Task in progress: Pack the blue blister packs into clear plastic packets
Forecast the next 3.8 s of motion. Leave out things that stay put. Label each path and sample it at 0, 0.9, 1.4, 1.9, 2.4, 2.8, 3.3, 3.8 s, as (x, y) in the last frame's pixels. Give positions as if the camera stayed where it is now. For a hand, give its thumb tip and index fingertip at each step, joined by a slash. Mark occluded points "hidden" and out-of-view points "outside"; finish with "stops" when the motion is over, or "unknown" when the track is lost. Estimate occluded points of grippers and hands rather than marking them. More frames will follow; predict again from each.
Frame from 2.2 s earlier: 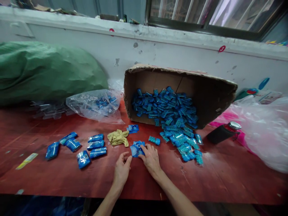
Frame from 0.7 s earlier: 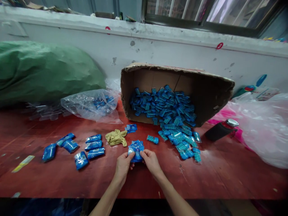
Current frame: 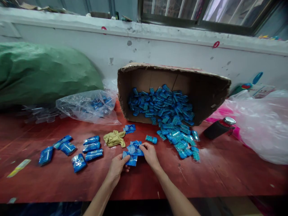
blue blister pack: (151, 139) (151, 139) (150, 138) (147, 156) (145, 157) (145, 156) (141, 158) (139, 156)
blue printed plastic packet: (131, 160) (136, 155) (135, 157) (134, 155) (134, 156) (134, 154) (138, 156) (138, 155)
left hand: (131, 155)/(129, 159) (136, 150)/(136, 155) (133, 152)/(133, 158) (131, 150)/(132, 156) (131, 150)/(131, 156) (130, 149)/(131, 154) (135, 151)/(135, 152) (136, 150)/(137, 150)
right hand: (139, 146)/(138, 149) (139, 151)/(139, 158) (150, 142)/(148, 138) (147, 160)/(145, 151) (146, 163)/(141, 155) (146, 163)/(142, 153) (141, 163)/(138, 153) (142, 164)/(140, 156)

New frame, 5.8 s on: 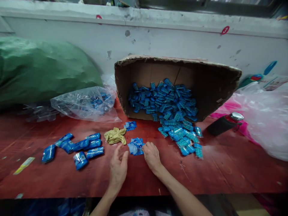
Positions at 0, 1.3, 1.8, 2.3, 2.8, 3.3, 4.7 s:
blue blister pack: (163, 132) (163, 132) (162, 130) (153, 143) (148, 152) (148, 154) (142, 159)
blue printed plastic packet: (137, 148) (137, 149) (138, 152) (136, 155) (137, 155) (138, 155) (141, 158)
left hand: (127, 151)/(123, 144) (138, 149)/(138, 153) (136, 151)/(135, 156) (134, 154)/(134, 160) (134, 153)/(135, 159) (134, 152)/(135, 158) (140, 157)/(143, 156)
right hand: (143, 148)/(142, 151) (140, 149)/(139, 156) (160, 133)/(158, 130) (151, 147)/(153, 143) (150, 151)/(150, 143) (149, 157)/(151, 146) (145, 162)/(144, 147)

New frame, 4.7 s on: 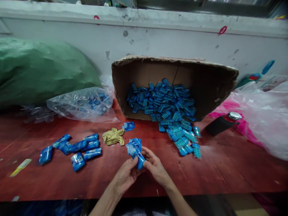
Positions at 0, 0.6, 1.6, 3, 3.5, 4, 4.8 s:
blue blister pack: (140, 160) (92, 147) stops
blue printed plastic packet: (139, 158) (92, 147) stops
blue printed plastic packet: hidden (135, 149) (133, 151) (134, 151) (139, 150) (143, 152) (149, 147)
left hand: (138, 158)/(141, 157) (98, 144)/(107, 140) (131, 148)/(132, 150) (133, 146)/(132, 149) (139, 145)/(138, 146) (144, 146)/(142, 148) (149, 142)/(146, 147)
right hand: (143, 163)/(141, 147) (140, 152)/(139, 146) (136, 150)/(135, 144) (142, 146)/(139, 146) (141, 147)/(138, 149) (145, 149)/(146, 152) (160, 147)/(155, 156)

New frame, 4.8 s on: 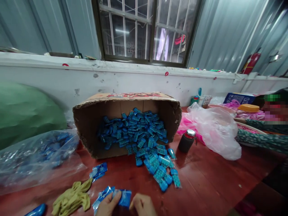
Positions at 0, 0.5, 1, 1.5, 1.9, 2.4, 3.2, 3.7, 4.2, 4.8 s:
blue printed plastic packet: (123, 198) (128, 145) (139, 159) (123, 185) outside outside outside outside outside outside
blue blister pack: hidden hidden hidden (140, 184) (140, 184) (140, 184) (126, 203) outside outside outside
blue blister pack: hidden hidden (145, 166) (143, 172) (134, 183) stops
bunch of blue blister packs: (144, 150) (147, 147) (146, 157) (142, 160) (140, 162) stops
left hand: (122, 190)/(120, 199) (128, 143)/(127, 143) (138, 157)/(138, 158) (119, 180)/(122, 183) (106, 213)/outside outside outside outside outside outside
right hand: (134, 193)/(131, 211) (150, 141)/(151, 138) (146, 152)/(145, 146) (147, 171)/(144, 163) (116, 215)/(113, 207) outside (126, 211)/(126, 200) outside outside outside

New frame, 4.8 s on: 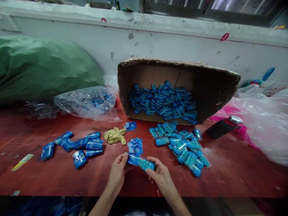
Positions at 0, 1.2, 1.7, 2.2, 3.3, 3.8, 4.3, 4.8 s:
blue printed plastic packet: (134, 160) (141, 162) (142, 167) (143, 165) (140, 164) (112, 141) (89, 123) (89, 123)
blue blister pack: (146, 164) (144, 163) (144, 169) (144, 167) (141, 164) (112, 141) (89, 123) (89, 123)
crumpled yellow cloth: (115, 136) (115, 136) (115, 136) (115, 136) (115, 136) (115, 136) (121, 135) (123, 135)
left hand: (129, 154)/(129, 157) (140, 158)/(141, 158) (141, 161)/(145, 159) (144, 160)/(148, 163) (143, 164)/(146, 163) (95, 144)/(97, 141) (124, 134)/(123, 133) (126, 134)/(124, 131)
right hand: (146, 169)/(146, 160) (145, 168)/(145, 163) (142, 180)/(142, 156) (144, 175)/(143, 158) (143, 172)/(141, 157) (133, 156)/(131, 147) (139, 139)/(138, 131) (135, 148)/(134, 140)

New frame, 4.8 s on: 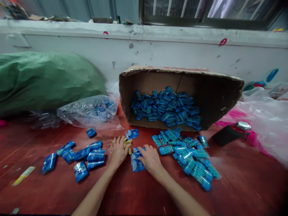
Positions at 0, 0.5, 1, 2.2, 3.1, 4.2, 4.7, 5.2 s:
blue blister pack: (166, 150) (166, 150) (166, 150) (166, 150) (155, 158) (147, 175) (145, 178) (145, 181)
blue printed plastic packet: hidden (139, 163) (139, 163) (139, 164) (137, 168) (139, 173) (141, 173) (143, 178)
left hand: (128, 143)/(126, 139) (127, 147)/(126, 142) (129, 150)/(125, 143) (139, 163)/(139, 166) (135, 169)/(136, 174) (134, 167)/(137, 168) (138, 170)/(140, 167) (143, 176)/(147, 172)
right hand: (138, 159)/(137, 149) (130, 146)/(127, 146) (143, 163)/(141, 159) (142, 163)/(140, 170) (154, 161)/(153, 147) (145, 181)/(149, 168) (146, 185)/(144, 167) (145, 194)/(144, 165)

